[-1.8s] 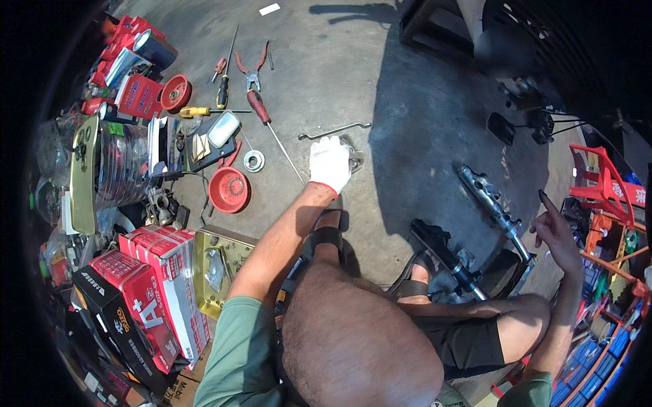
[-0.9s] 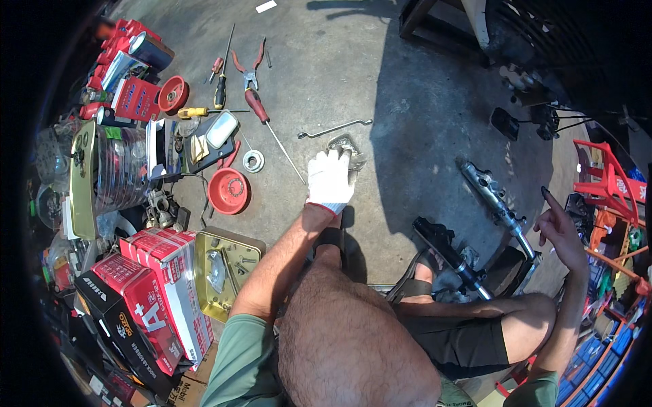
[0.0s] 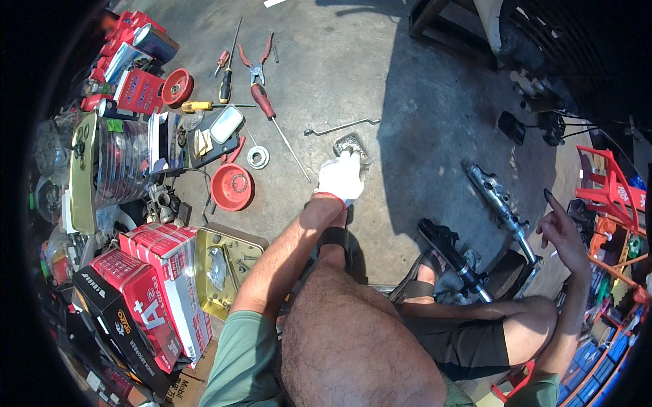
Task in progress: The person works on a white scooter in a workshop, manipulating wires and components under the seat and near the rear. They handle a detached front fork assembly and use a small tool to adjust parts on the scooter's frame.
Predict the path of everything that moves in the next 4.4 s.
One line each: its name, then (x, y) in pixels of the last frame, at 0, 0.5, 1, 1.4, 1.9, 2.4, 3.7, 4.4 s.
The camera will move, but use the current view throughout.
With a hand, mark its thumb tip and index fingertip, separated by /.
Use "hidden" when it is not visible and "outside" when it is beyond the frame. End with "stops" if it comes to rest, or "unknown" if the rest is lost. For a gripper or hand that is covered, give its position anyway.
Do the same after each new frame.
left hand: (361, 171)/(355, 156) (363, 173)/(356, 164) (365, 173)/(359, 163) (364, 172)/(359, 160) (361, 171)/(355, 152) (321, 177)/(320, 170) (331, 156)/(329, 147) (344, 155)/(341, 144)

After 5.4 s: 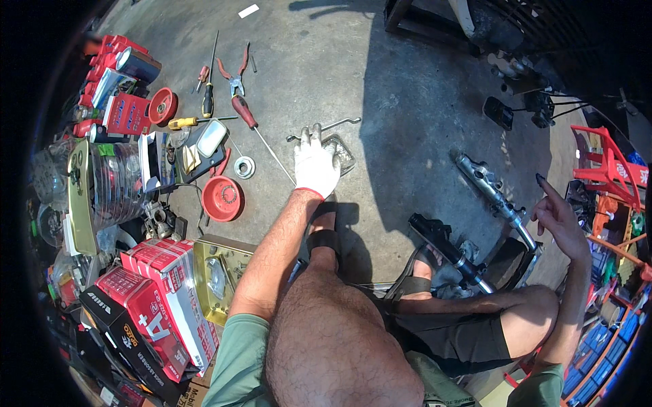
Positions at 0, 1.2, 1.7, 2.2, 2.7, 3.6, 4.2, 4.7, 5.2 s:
small metal ring washer: hidden hidden hidden hidden hidden hidden (314, 149) (323, 148) (337, 143)
left hand: (334, 159)/(332, 144) (329, 160)/(322, 153) (341, 165)/(336, 155) (346, 151)/(343, 150) (345, 151)/(342, 150) (333, 148)/(327, 142) (315, 148)/(313, 141) (324, 150)/(323, 143) (342, 147)/(340, 137)

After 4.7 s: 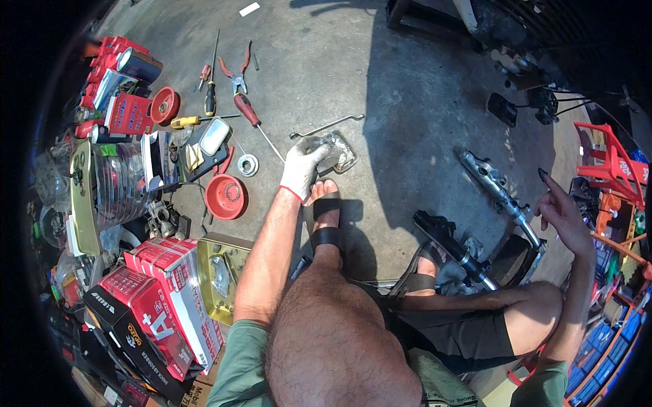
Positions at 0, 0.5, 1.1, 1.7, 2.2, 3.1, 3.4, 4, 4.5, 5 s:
small metal ring washer: (326, 146) (340, 140) (253, 122) (213, 135) stops
left hand: (327, 147)/(326, 140) (345, 144)/(343, 134) (257, 122)/(255, 119) (211, 139)/(206, 137) (209, 151)/(203, 135) (319, 161)/(318, 149) (335, 149)/(335, 138) (332, 146)/(329, 141) (333, 151)/(331, 143) (333, 151)/(330, 146)

